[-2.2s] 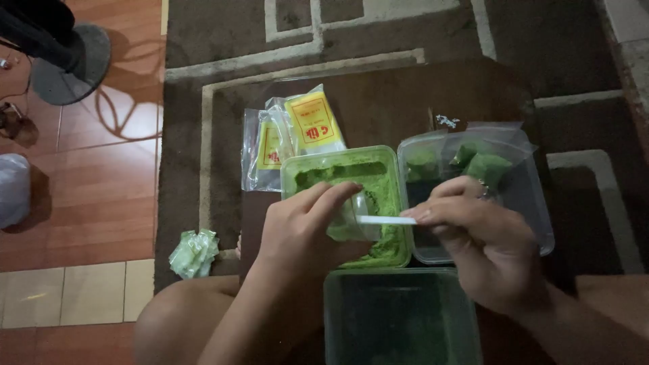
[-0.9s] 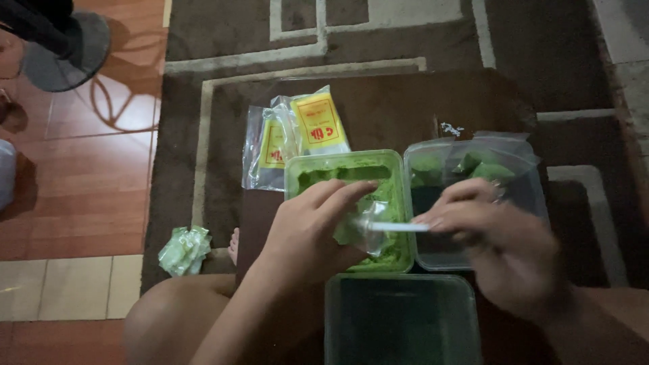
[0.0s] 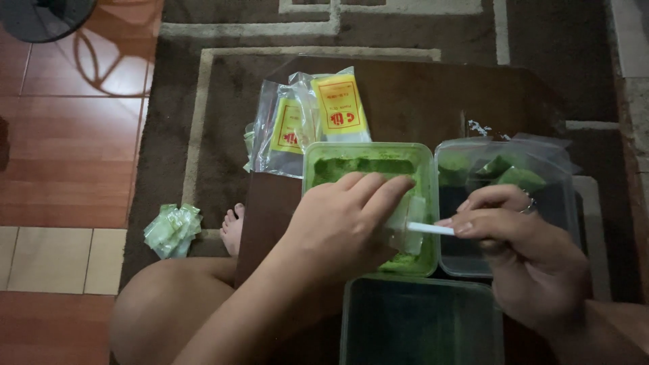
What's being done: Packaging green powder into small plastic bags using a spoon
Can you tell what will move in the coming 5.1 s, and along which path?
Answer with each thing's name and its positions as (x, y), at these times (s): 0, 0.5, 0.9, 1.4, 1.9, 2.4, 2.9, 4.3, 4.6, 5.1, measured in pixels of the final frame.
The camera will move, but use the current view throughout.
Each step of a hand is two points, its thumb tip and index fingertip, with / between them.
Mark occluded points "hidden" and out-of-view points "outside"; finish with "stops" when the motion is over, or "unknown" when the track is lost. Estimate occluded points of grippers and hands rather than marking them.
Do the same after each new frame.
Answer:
white plastic spoon: (431, 229) (449, 211) (451, 199) (465, 187) (464, 197) (441, 215) (471, 203) (452, 203) (423, 233) (464, 210)
small clear zip bag: (404, 225) (389, 217) (337, 184) (334, 195) (368, 215) (388, 214) (382, 201) (381, 209) (377, 212) (396, 202)
left hand: (400, 241)/(408, 182) (398, 243)/(393, 192) (350, 203)/(355, 154) (368, 204)/(340, 189) (372, 212)/(363, 196) (394, 230)/(390, 188) (393, 222)/(388, 185) (396, 234)/(375, 199) (402, 232)/(389, 189) (385, 221)/(383, 179)
right hand: (482, 242)/(460, 236) (549, 219)/(529, 213) (525, 187)/(501, 190) (548, 166)/(527, 166) (562, 176)/(537, 176) (526, 228)/(503, 230) (603, 211)/(572, 208) (554, 201)/(530, 205) (495, 270)/(478, 265) (573, 218)/(548, 219)

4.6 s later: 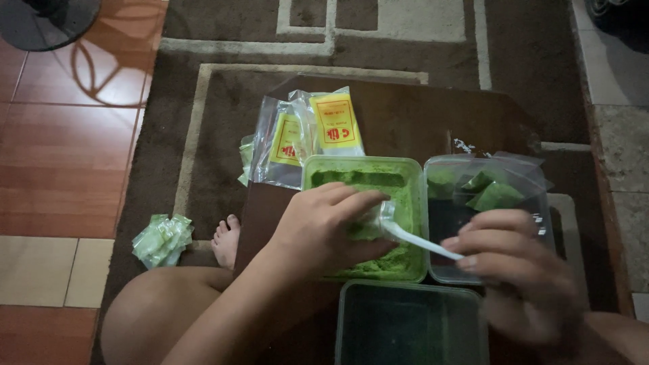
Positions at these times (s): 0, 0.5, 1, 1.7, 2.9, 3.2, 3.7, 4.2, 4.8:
white plastic spoon: (416, 240) (452, 220) (419, 236) (395, 236) (366, 225) (359, 249) (355, 264) (378, 273) (397, 231)
small clear zip bag: (372, 221) (390, 212) (381, 229) (319, 190) (301, 164) (305, 168) (306, 177) (312, 173) (310, 174)
left hand: (396, 241)/(384, 200) (380, 230)/(379, 190) (390, 239)/(395, 192) (336, 206)/(328, 140) (332, 183)/(318, 126) (322, 192)/(321, 142) (320, 202)/(332, 149) (326, 190)/(323, 118) (327, 195)/(327, 152)
right hand: (480, 273)/(465, 269) (546, 226)/(525, 228) (495, 251)/(477, 254) (453, 240)/(430, 240) (407, 251)/(388, 239) (421, 277)/(386, 265) (433, 295)/(388, 284) (437, 283)/(410, 280) (440, 219)/(427, 214)

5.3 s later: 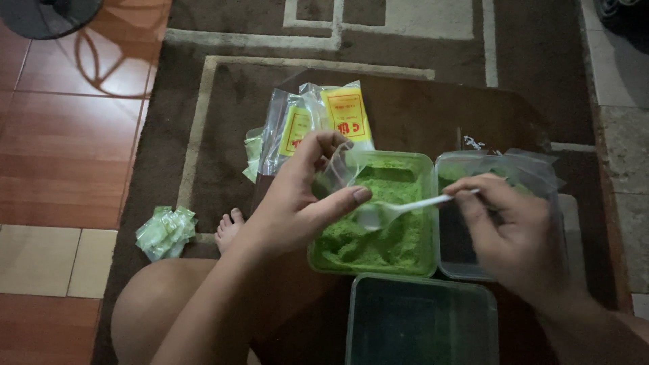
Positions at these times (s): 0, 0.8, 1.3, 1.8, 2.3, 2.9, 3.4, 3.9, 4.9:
white plastic spoon: (416, 206) (412, 241) (410, 239) (401, 234) (390, 229) (386, 232) (439, 188) (473, 176) (454, 226)
small clear zip bag: (338, 170) (341, 175) (341, 176) (341, 178) (339, 176) (340, 173) (346, 180) (356, 191) (371, 209)
left hand: (366, 191)/(352, 154) (370, 208)/(354, 154) (372, 208)/(358, 153) (372, 210)/(358, 155) (370, 208)/(356, 155) (366, 205)/(351, 148) (369, 209)/(356, 154) (382, 214)/(363, 168) (403, 227)/(390, 186)
right hand: (461, 196)/(446, 192) (442, 276)/(431, 263) (430, 267)/(427, 266) (427, 271)/(419, 260) (431, 265)/(409, 254) (441, 258)/(409, 248) (493, 174)/(480, 172) (562, 155)/(542, 155) (553, 256)/(546, 256)

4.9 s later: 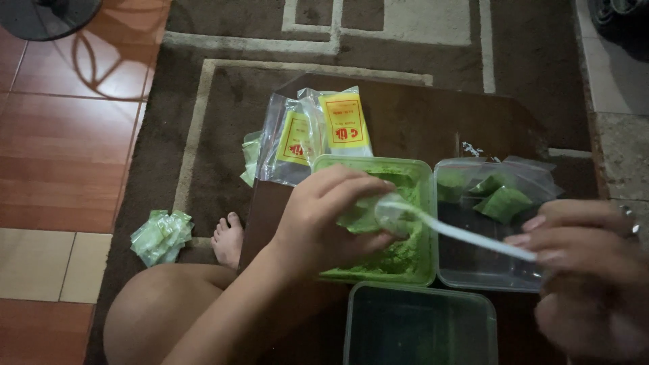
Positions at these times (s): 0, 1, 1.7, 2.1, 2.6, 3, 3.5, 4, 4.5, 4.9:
white plastic spoon: (454, 233) (451, 202) (463, 201) (448, 218) (430, 212) (464, 193) (460, 204) (419, 230) (470, 188) (440, 204)
small clear zip bag: (371, 215) (355, 192) (378, 209) (375, 208) (365, 195) (361, 195) (375, 208) (375, 212) (366, 198) (364, 196)
left hand: (403, 234)/(390, 192) (379, 219)/(364, 169) (400, 233)/(386, 184) (399, 231)/(384, 182) (386, 221)/(371, 168) (382, 216)/(366, 167) (396, 229)/(382, 182) (400, 231)/(387, 187) (388, 219)/(372, 172) (384, 218)/(366, 170)
right hand: (555, 265)/(547, 265) (517, 180)/(499, 179) (555, 191)/(527, 190) (555, 238)/(526, 236) (466, 206)/(449, 207) (534, 169)/(519, 170) (545, 192)/(524, 190) (472, 276)/(462, 253) (563, 180)/(544, 179) (487, 190)/(469, 189)

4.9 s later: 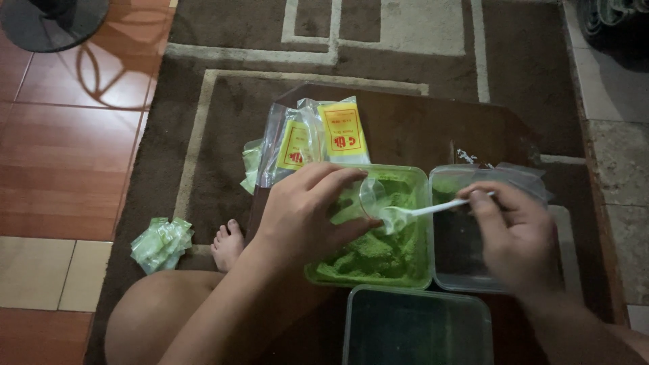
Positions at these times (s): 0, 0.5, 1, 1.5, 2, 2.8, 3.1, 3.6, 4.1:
white plastic spoon: (434, 209) (460, 195) (422, 224) (421, 221) (466, 198) (451, 219) (471, 197) (453, 208) (467, 198)
small clear zip bag: (360, 202) (367, 209) (372, 210) (360, 200) (362, 203) (375, 214) (353, 192) (354, 193) (371, 211)
left hand: (380, 222)/(362, 176) (389, 230)/(373, 186) (390, 231)/(379, 187) (381, 222)/(363, 176) (381, 223)/(365, 180) (394, 233)/(386, 190) (379, 217)/(368, 174) (377, 222)/(364, 173) (387, 232)/(377, 188)
right hand: (479, 195)/(462, 194) (544, 177)/(523, 182) (497, 248)/(475, 246) (455, 213)/(440, 214) (547, 177)/(526, 177) (553, 240)/(531, 235) (565, 187)/(547, 186) (509, 187)/(490, 187) (552, 178)/(528, 182)

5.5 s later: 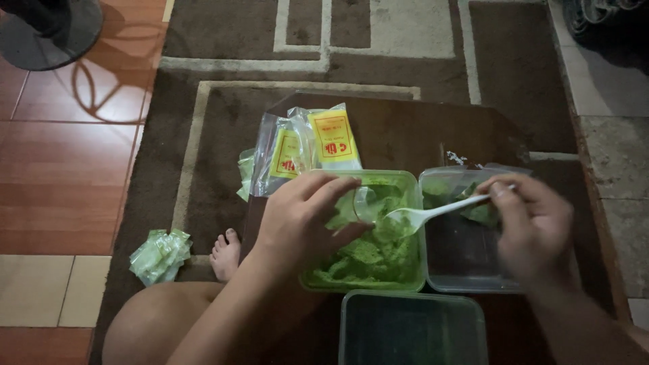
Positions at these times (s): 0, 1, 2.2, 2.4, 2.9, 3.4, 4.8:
white plastic spoon: (446, 209) (414, 230) (458, 204) (427, 219) (466, 189) (438, 211) (454, 204)
small clear zip bag: (355, 207) (365, 215) (366, 221) (369, 222) (347, 199) (344, 197) (350, 203)
left hand: (373, 225)/(356, 186) (380, 234)/(372, 192) (379, 243)/(374, 198) (385, 247)/(379, 198) (362, 220)/(359, 178) (364, 224)/(359, 172) (371, 228)/(364, 175)
right hand: (500, 188)/(479, 190) (478, 259)/(463, 254) (537, 181)/(518, 183) (499, 213)/(464, 226) (569, 191)/(547, 191) (487, 191)/(469, 194) (521, 195)/(502, 193)

